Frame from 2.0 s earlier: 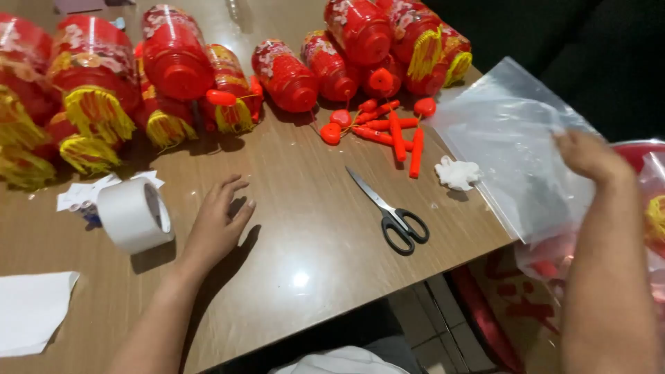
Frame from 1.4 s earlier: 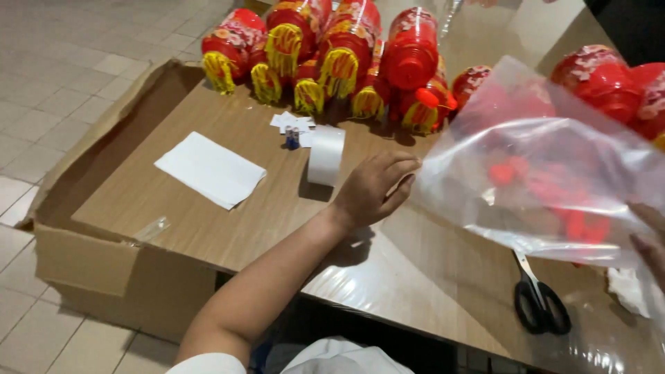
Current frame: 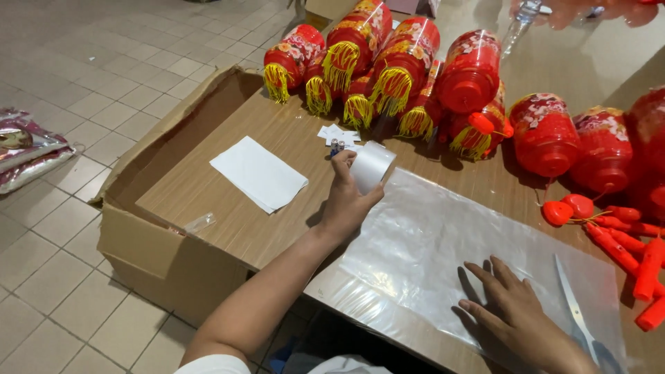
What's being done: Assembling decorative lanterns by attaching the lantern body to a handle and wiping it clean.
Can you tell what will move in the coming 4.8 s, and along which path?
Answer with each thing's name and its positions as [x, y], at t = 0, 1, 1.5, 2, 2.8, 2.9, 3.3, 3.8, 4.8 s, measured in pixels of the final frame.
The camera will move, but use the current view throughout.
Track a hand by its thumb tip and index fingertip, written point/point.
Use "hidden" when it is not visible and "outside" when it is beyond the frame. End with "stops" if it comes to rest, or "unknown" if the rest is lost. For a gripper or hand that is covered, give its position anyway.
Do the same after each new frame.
roll of clear tape: [372, 168] [385, 125] [404, 219] [353, 232] [279, 118] [279, 119] [283, 126] stops
small strip of clear tape: [199, 222] [199, 222] [199, 222] [199, 222] hidden hidden hidden [202, 223] [298, 235]
left hand: [382, 186]/[356, 162] [371, 154]/[320, 110] [375, 258]/[373, 205] [346, 268]/[339, 217] [282, 148]/[284, 114] [283, 150]/[284, 119] [272, 126]/[261, 103] [217, 228]/[204, 213] [293, 237]/[295, 232]
right hand: [465, 302]/[466, 265] [449, 235]/[429, 220] [460, 229]/[436, 221] [378, 236]/[395, 212] [397, 237]/[403, 223] [395, 238]/[403, 222] [425, 246]/[426, 230] [458, 273]/[457, 259] [438, 294]/[435, 283]

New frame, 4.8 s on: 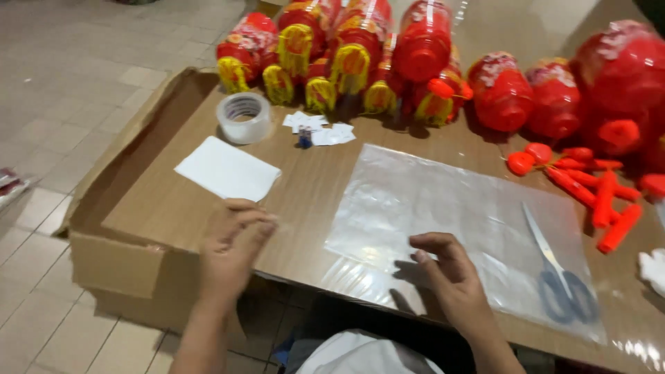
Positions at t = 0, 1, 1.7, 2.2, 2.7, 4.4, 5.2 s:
small strip of clear tape: [276, 223] [620, 289] [636, 304] [648, 314] stops
left hand: [272, 226]/[273, 222] [452, 287]/[452, 253] [448, 282]/[453, 257] [445, 281]/[449, 254] [446, 282]/[448, 255] [428, 245]/[451, 254] outside
right hand: [420, 256]/[416, 246] [615, 285]/[629, 298] [610, 288]/[607, 290] outside [639, 309]/[643, 312] unknown

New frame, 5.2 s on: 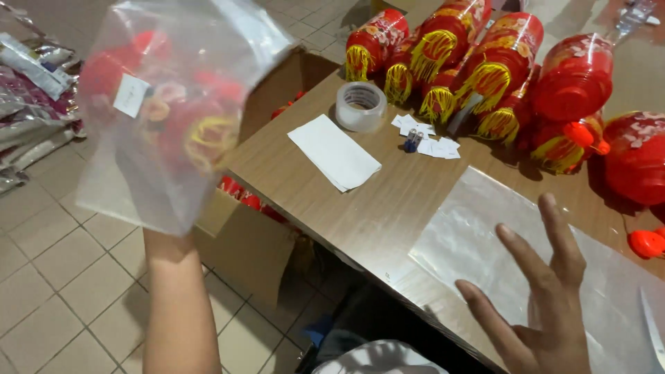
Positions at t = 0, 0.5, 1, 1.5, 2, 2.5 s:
bagged red lantern: [166, 109] [235, 125] hidden hidden hidden hidden
left hand: [163, 104]/[139, 106] [192, 123]/[195, 129] [349, 118]/[342, 100] [496, 291]/[507, 277] [493, 279]/[503, 272] [507, 287]/[519, 280]
right hand: [459, 294]/[499, 229] [549, 310]/[597, 271] outside outside unknown

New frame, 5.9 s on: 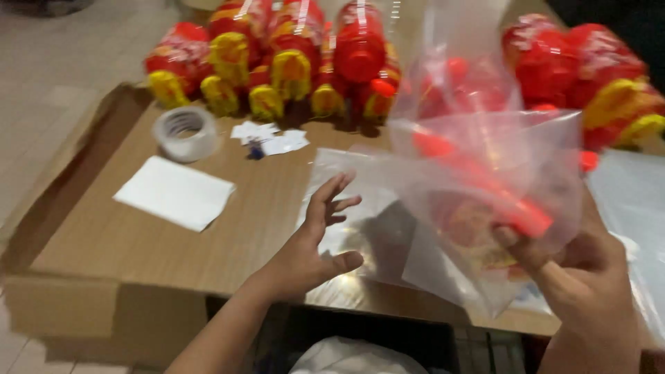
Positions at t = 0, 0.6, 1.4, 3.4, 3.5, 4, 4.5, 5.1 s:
bagged red lantern: [483, 177] [17, 201] hidden hidden hidden hidden hidden hidden
bagged lantern with pink handle: hidden hidden hidden outside outside [190, 155] [9, 166] hidden
left hand: [358, 258]/[345, 181] outside [86, 170]/[91, 152] [385, 226]/[390, 203] [398, 247]/[398, 201] [190, 207]/[133, 188] [17, 186]/outside [318, 187]/[317, 156]
right hand: [516, 231]/[533, 193] [140, 305]/[75, 230] [438, 232]/[436, 185] outside outside [307, 208]/[307, 146] [357, 224]/[352, 194] [599, 245]/[601, 236]

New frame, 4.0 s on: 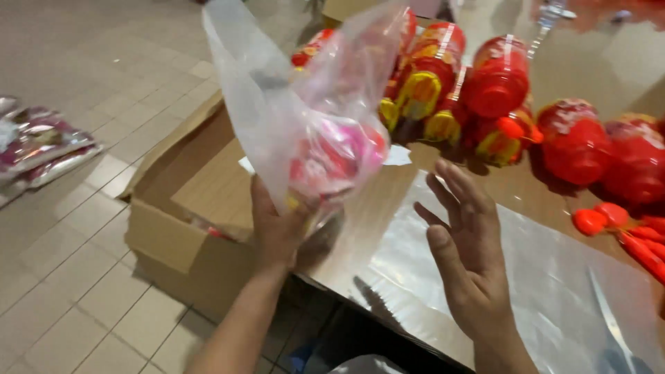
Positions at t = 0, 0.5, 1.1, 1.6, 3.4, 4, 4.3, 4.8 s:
bagged lantern with pink handle: [327, 151] [184, 122] hidden hidden hidden hidden hidden hidden
bagged red lantern: hidden hidden hidden outside outside [460, 228] [441, 228] [437, 227]
left hand: [314, 195]/[275, 165] [185, 138]/[155, 114] [427, 212]/[434, 182] [481, 288]/[493, 265] [532, 295]/[548, 256] [422, 220]/[420, 198] [408, 234]/[398, 205] [405, 238]/[392, 204]
right hand: [440, 231]/[454, 175] [460, 259]/[460, 228] outside outside outside [572, 237]/[614, 202] [476, 286]/[499, 239] [473, 306]/[473, 259]

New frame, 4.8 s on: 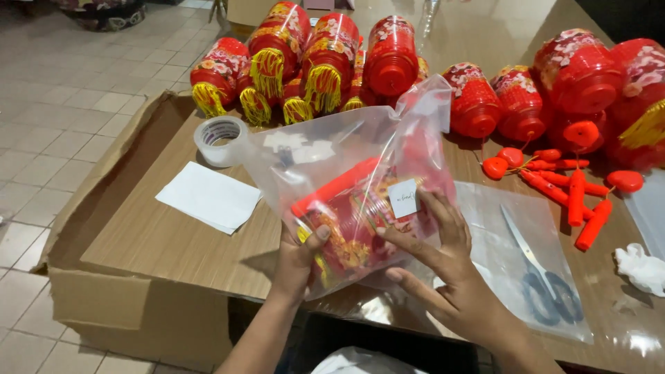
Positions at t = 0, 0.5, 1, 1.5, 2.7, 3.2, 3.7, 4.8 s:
bagged red lantern: [359, 208] [73, 168] [98, 201] hidden hidden hidden hidden hidden
bagged red lantern: hidden hidden hidden hidden outside outside [652, 217] [79, 196]
left hand: [327, 228]/[313, 198] [49, 201]/outside [87, 175]/[19, 176] [259, 153]/[229, 119] [423, 240]/[426, 212] [415, 228]/[417, 200] [386, 221]/[419, 253] outside/[50, 214]
right hand: [397, 273]/[386, 231] [391, 269]/[393, 243] [376, 277]/[382, 254] [492, 262]/[502, 246] outside unknown

